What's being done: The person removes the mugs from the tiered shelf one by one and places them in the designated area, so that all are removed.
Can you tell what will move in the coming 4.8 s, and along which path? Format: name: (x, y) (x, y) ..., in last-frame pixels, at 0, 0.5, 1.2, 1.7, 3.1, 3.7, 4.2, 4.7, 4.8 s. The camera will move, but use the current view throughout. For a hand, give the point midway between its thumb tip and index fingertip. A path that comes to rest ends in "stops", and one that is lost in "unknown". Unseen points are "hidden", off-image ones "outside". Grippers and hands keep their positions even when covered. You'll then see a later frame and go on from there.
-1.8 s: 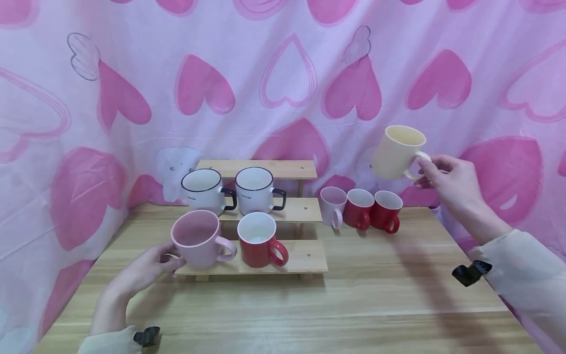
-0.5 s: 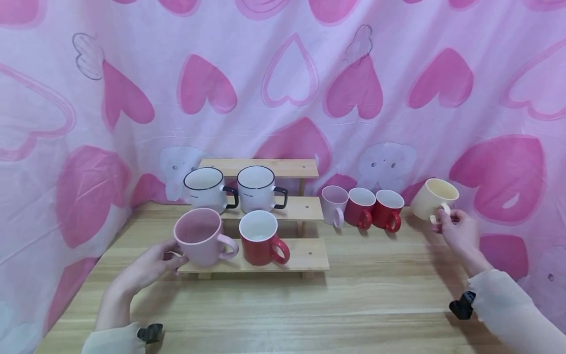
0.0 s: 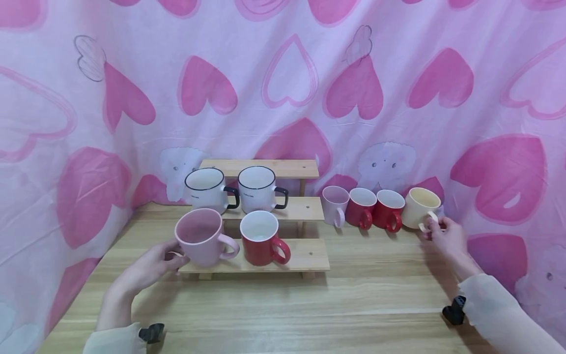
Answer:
right hand: (434, 223) (430, 223) (427, 223) (437, 211) (307, 198) (285, 192) (277, 197) stops

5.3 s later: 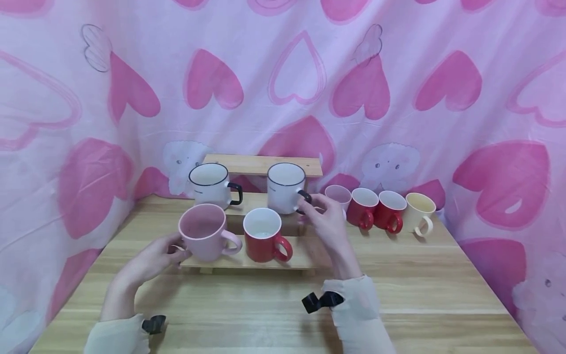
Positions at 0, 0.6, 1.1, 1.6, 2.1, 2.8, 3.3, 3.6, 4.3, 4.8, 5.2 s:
white mug with black rim and handle: (286, 188) (328, 197) (351, 210) (355, 224) (348, 234) stops
right hand: (300, 201) (336, 218) (365, 231) (364, 243) (353, 252) (351, 258) (352, 257) (364, 256) (382, 228) (318, 201) (260, 196)

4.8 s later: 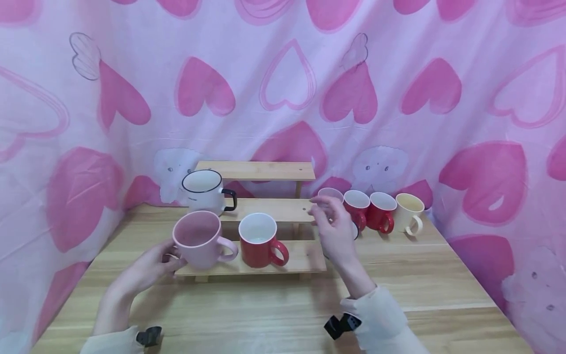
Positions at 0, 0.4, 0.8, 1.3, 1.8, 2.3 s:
right hand: (313, 204) (255, 201) (235, 198) (225, 198) (225, 202) (230, 191)

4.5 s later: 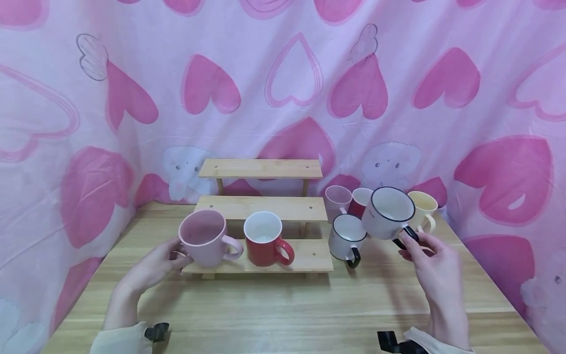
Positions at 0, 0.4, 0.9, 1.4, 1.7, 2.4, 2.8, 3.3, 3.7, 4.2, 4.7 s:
white mug with black rim and handle: (387, 213) (395, 221) (395, 231) (388, 243) (385, 244) (382, 243) stops
right hand: (407, 235) (415, 243) (406, 252) (395, 259) (393, 259) (387, 262) (386, 263) (395, 265) (409, 252) (341, 241) (290, 247)

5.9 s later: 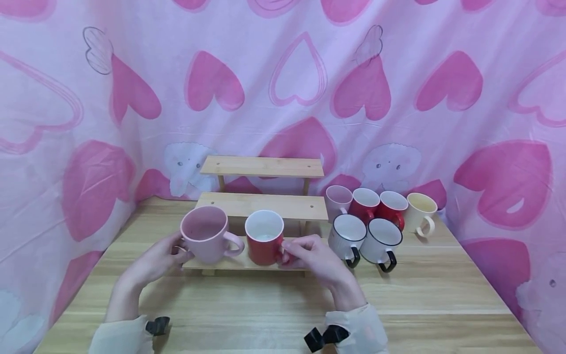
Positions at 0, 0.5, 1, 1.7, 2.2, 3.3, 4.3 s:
red mug with white interior: (264, 237) (293, 225) (344, 212) (423, 208) (435, 225) (414, 244) (414, 244)
right hand: (283, 255) (312, 245) (366, 235) (442, 228) (457, 245) (430, 261) (429, 259)

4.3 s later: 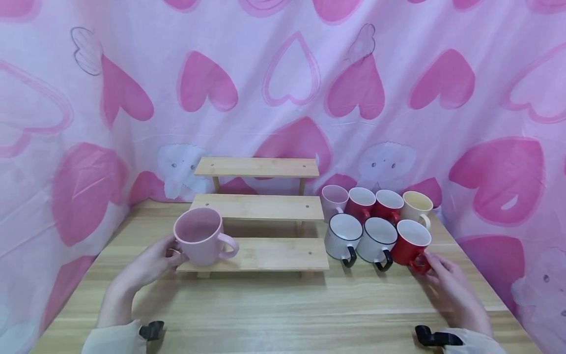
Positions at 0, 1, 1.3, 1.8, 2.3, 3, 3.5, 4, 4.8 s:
large pink mug: (199, 236) (199, 236) (199, 236) (199, 236) (199, 236) (199, 235) (208, 234) (256, 215) (328, 211)
right hand: (425, 258) (392, 240) (334, 250) (257, 240) (223, 239) (219, 246) (228, 241) (275, 226) (354, 227)

